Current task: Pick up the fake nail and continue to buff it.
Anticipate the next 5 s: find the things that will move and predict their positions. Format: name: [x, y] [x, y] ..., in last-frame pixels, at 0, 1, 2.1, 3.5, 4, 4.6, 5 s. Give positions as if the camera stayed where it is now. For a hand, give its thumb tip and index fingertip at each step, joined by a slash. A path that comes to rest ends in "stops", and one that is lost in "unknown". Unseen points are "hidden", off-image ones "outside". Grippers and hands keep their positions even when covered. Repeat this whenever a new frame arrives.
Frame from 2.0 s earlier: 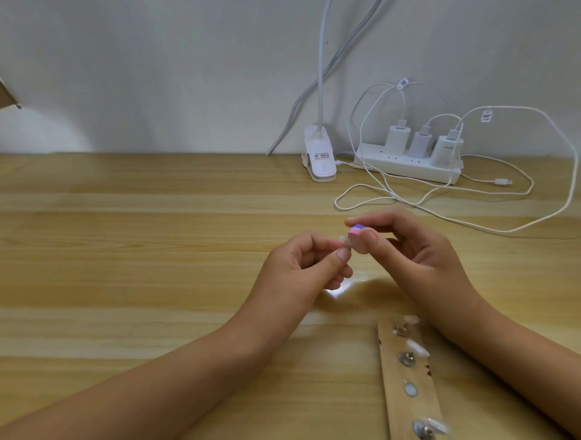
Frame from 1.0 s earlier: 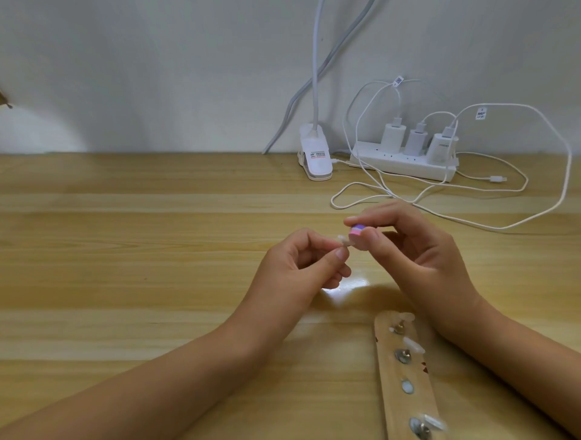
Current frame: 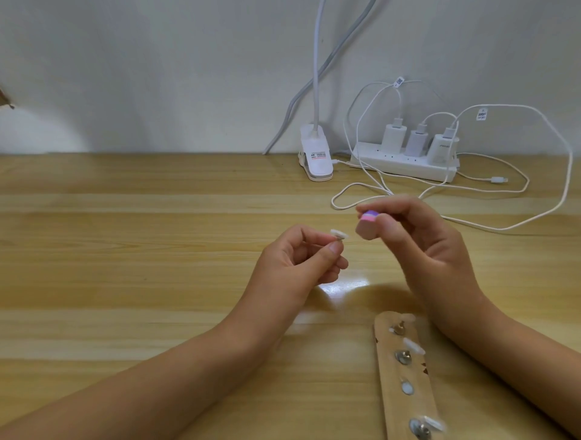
pink and purple nail buffer block: [368, 225] [366, 228] [362, 234] [359, 237] [354, 245] [356, 242] [357, 241]
white fake nail on metal stand: [339, 235] [349, 240] [350, 244] [348, 243] [347, 242] stops
left hand: [340, 246]/[343, 246] [350, 250]/[358, 247] [352, 253]/[349, 255] [347, 252]/[345, 254] [350, 253]/[347, 254] [346, 251]/[343, 255] [346, 251]/[342, 253]
right hand: [372, 221]/[358, 213] [376, 222]/[357, 216] [363, 230]/[351, 224] [359, 229]/[348, 228] [355, 235]/[345, 232] [356, 231]/[350, 229] [356, 228]/[349, 227]

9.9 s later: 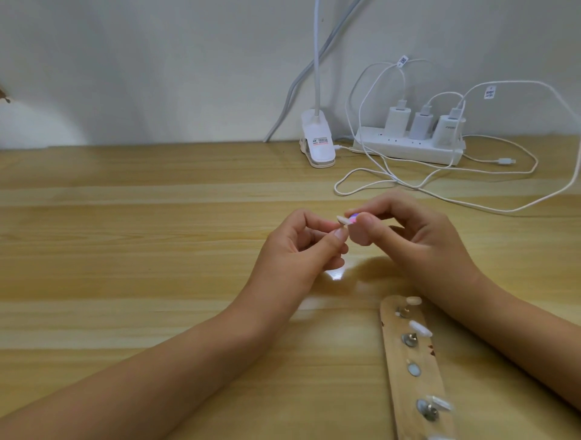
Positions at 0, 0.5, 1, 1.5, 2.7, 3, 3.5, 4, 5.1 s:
pink and purple nail buffer block: [358, 230] [367, 214] [380, 202] [379, 200] [357, 226] [361, 226] [366, 226] [359, 231] [366, 227]
white fake nail on metal stand: [344, 221] [439, 365] [426, 368] [435, 367] stops
white fake nail on metal stand: [437, 407] [437, 407] [437, 407] [445, 408] [359, 236] [359, 236] [358, 237] [360, 241] [357, 236]
left hand: [347, 232]/[343, 233] [429, 344]/[420, 344] [409, 384]/[409, 383] outside [363, 243]/[376, 255] [362, 246]/[377, 259] [359, 247]/[376, 257] [360, 249]/[376, 262] [359, 246]/[373, 256]
right hand: [356, 217]/[350, 218] [376, 197]/[359, 201] [391, 186]/[372, 186] [388, 190]/[366, 187] [364, 218]/[342, 215] [359, 222]/[340, 217] [366, 218]/[343, 219] [361, 224]/[341, 227] [365, 215]/[346, 223]

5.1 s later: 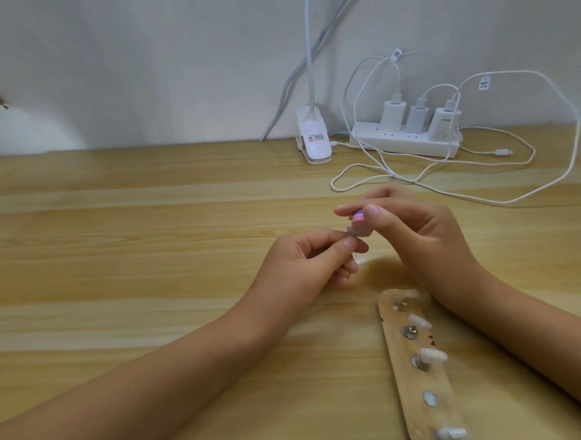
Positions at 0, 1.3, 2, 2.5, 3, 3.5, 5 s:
pink and purple nail buffer block: [360, 222] [375, 197] [360, 219] [358, 221] [363, 218] [369, 223] [353, 215]
white fake nail on metal stand: [351, 231] [339, 222] [355, 231] [356, 231] [355, 229] [367, 239] [349, 224]
left hand: [354, 241]/[368, 250] [336, 230]/[361, 231] [359, 242]/[359, 246] [362, 245]/[361, 247] [357, 241]/[355, 246] [370, 250]/[367, 255] [353, 237]/[353, 236]
right hand: [359, 211]/[341, 219] [383, 181]/[362, 187] [363, 207]/[340, 208] [362, 210]/[341, 214] [362, 209]/[342, 216] [367, 205]/[346, 210] [362, 208]/[357, 210]

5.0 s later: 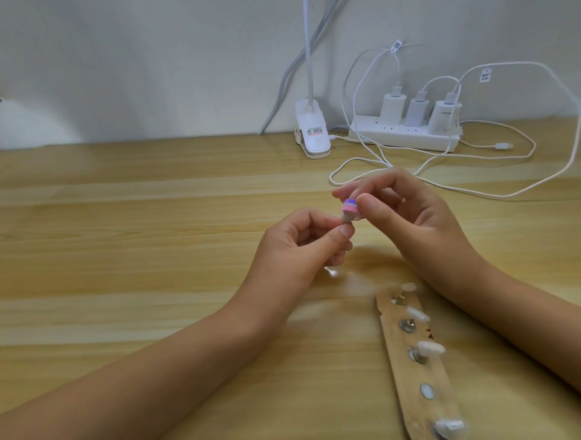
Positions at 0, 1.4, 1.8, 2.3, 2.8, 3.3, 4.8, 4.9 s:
right hand: [361, 200]/[355, 203] [359, 203]/[348, 202] [357, 202]/[344, 202] stops

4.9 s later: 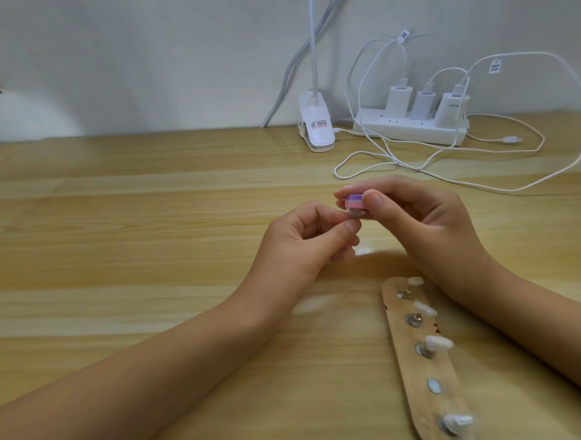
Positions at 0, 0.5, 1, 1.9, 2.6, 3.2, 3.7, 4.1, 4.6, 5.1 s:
pink and purple nail buffer block: [355, 202] [357, 206] [357, 201] [356, 201] [359, 202] [362, 204] [358, 202] [354, 202] [364, 191] [381, 179]
white fake nail on metal stand: [354, 213] [352, 215] [352, 211] [353, 213] [354, 214] [354, 212] [354, 211] [353, 212] [351, 209] [362, 202]
left hand: [358, 225]/[358, 226] [358, 221]/[356, 225] [356, 224]/[355, 225] [357, 226]/[353, 228] [358, 227]/[357, 229] [362, 221]/[352, 227] [356, 224]/[353, 226] [357, 225]/[355, 227] [356, 222]/[352, 223] [363, 223]/[364, 212]
right hand: [367, 198]/[346, 194] [358, 208]/[346, 194] [362, 200]/[350, 197] [367, 192]/[354, 198] [361, 195]/[355, 199] [351, 216]/[346, 197] [358, 197]/[355, 194] [361, 197]/[353, 195] [359, 195]/[365, 186] [381, 178]/[383, 170]

